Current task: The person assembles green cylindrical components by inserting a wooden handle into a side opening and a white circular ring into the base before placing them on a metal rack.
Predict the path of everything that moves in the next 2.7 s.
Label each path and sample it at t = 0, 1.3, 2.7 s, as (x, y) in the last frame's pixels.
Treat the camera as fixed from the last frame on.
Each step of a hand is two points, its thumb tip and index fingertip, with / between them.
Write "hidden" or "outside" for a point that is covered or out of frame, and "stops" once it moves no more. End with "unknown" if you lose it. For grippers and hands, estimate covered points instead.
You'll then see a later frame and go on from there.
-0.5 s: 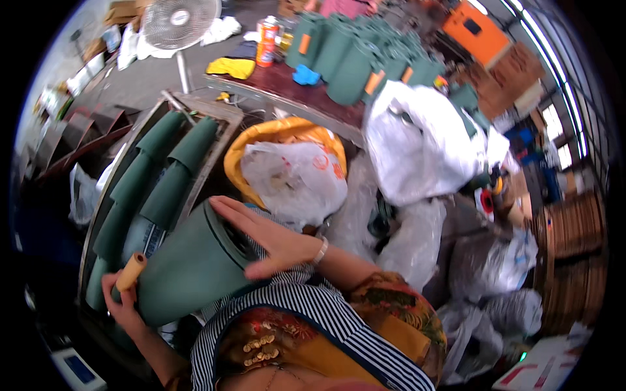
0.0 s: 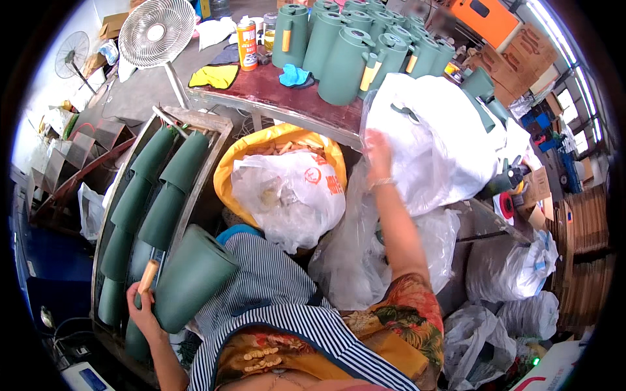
green jug with wooden handle: (193, 278) (178, 220) (143, 228)
green lid with white ring: hidden (227, 222) (174, 215)
left hand: (149, 290)/(147, 287) (179, 249)/(194, 241) (164, 245)/(172, 235)
right hand: (373, 140)/(369, 135) (246, 190)/(238, 189) (183, 243)/(176, 191)

